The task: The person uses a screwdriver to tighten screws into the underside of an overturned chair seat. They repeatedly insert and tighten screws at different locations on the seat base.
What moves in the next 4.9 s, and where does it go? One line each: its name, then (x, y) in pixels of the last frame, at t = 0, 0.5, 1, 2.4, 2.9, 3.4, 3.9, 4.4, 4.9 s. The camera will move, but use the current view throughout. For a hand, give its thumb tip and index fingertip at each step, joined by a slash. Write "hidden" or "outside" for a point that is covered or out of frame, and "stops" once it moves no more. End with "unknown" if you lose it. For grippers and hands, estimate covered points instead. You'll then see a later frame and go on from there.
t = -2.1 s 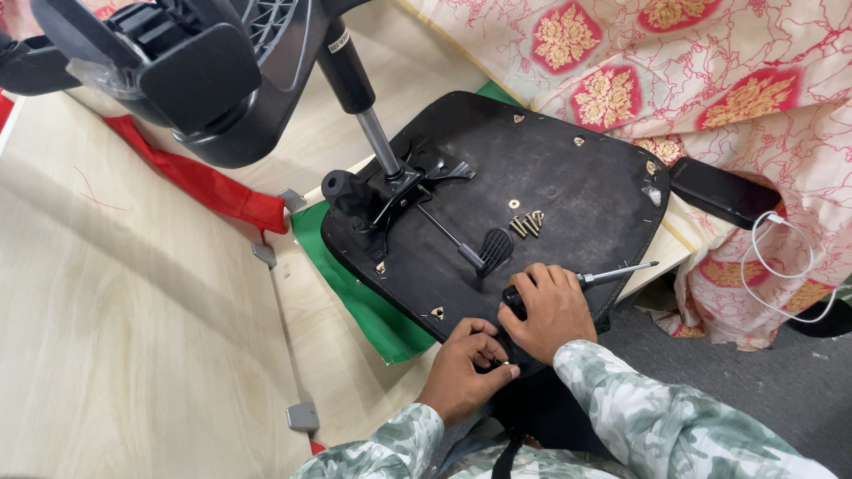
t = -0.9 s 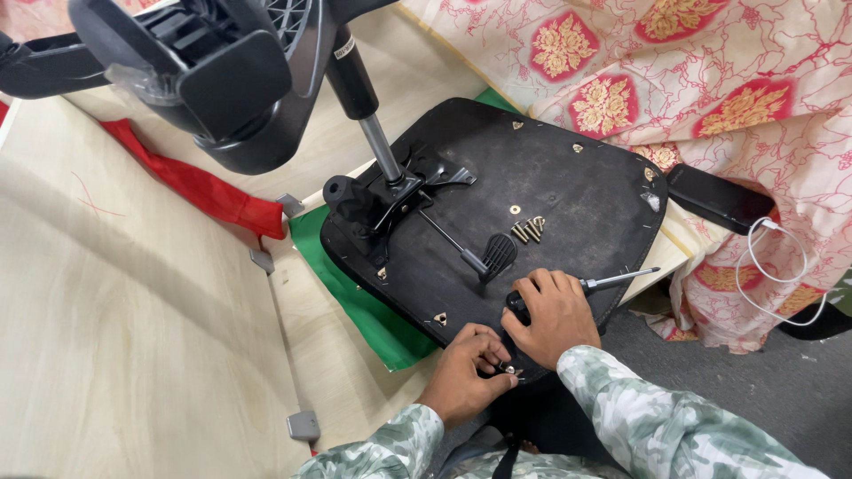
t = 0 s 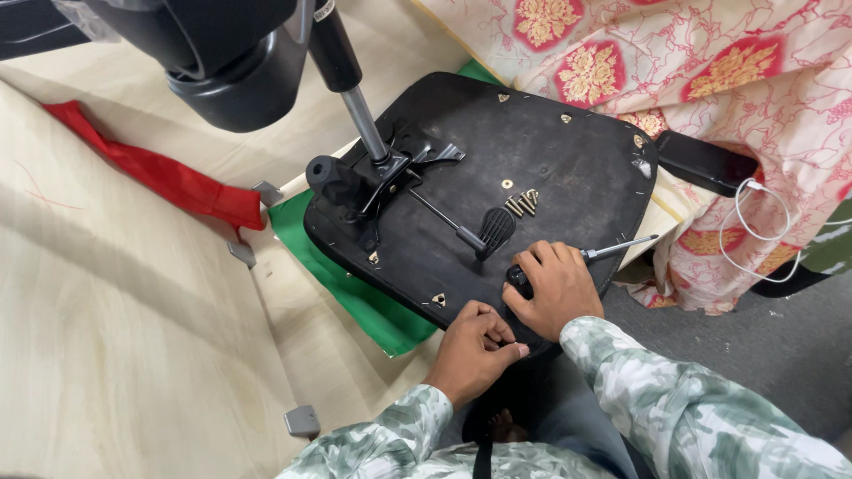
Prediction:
black-handled screwdriver: (579, 257) (581, 257) (585, 257) (579, 255) (565, 263) (545, 247) (536, 245) (541, 242) (533, 236)
small metal screw: (510, 343) (510, 343) (515, 344) (505, 338) (488, 339) stops
left hand: (524, 352)/(505, 346) (521, 352)/(515, 345) (526, 357)/(509, 344) (518, 344)/(503, 338) (499, 346)/(485, 341) (496, 343)/(486, 333) (499, 350)/(482, 347) (498, 350)/(483, 345) (499, 341)/(488, 339)
right hand: (510, 285)/(520, 264) (510, 283)/(521, 262) (513, 285)/(524, 264) (505, 279)/(516, 260) (490, 281)/(502, 259) (482, 291)/(485, 268) (482, 292)/(485, 272) (484, 290)/(486, 271) (481, 289)/(481, 267)

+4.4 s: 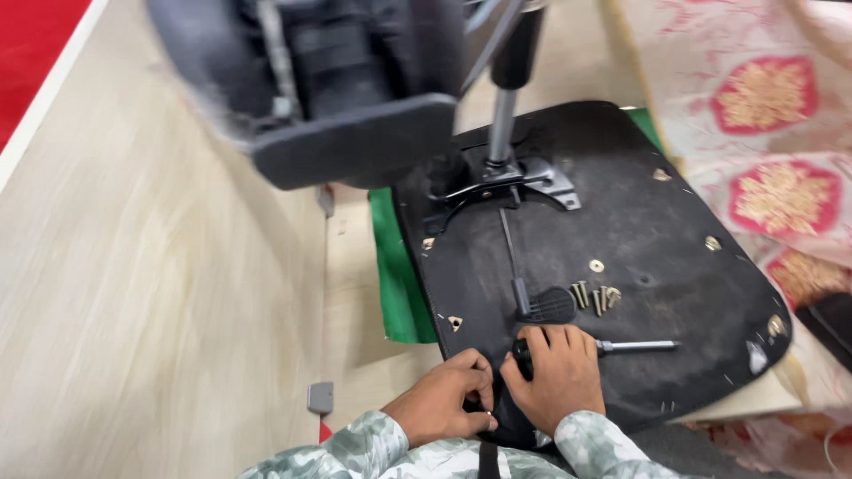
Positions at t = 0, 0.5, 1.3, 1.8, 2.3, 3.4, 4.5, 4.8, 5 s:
right hand: (511, 357)/(523, 339) (508, 354)/(520, 331) (507, 359)/(522, 338) (512, 374)/(532, 339) (516, 375)/(530, 346) (519, 376)/(535, 351) stops

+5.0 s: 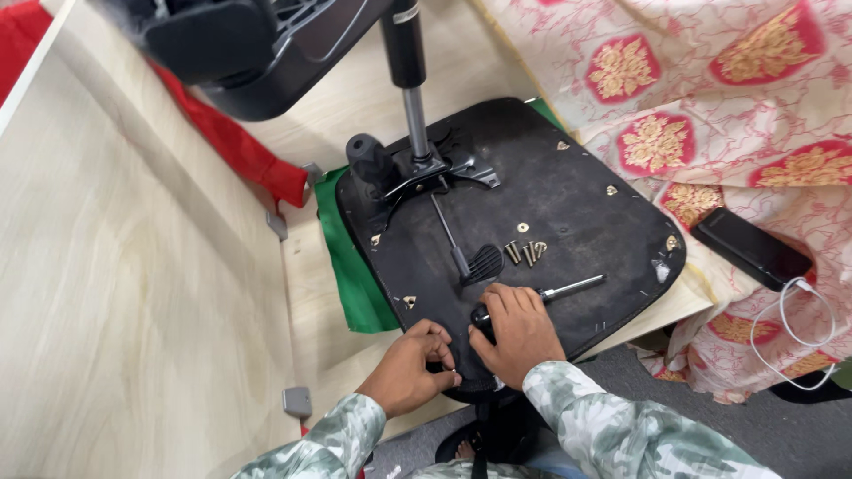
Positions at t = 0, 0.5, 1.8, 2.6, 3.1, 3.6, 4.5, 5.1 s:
black-handled screwdriver: (538, 297) (539, 296) (540, 295) (541, 295) (542, 294) (544, 287) (554, 279) (548, 276)
right hand: (473, 328)/(485, 297) (474, 328)/(486, 301) (475, 325)/(486, 298) (475, 325)/(487, 300) (475, 325)/(487, 300) (486, 330)/(493, 294) (499, 322)/(505, 288) (495, 320)/(501, 280)

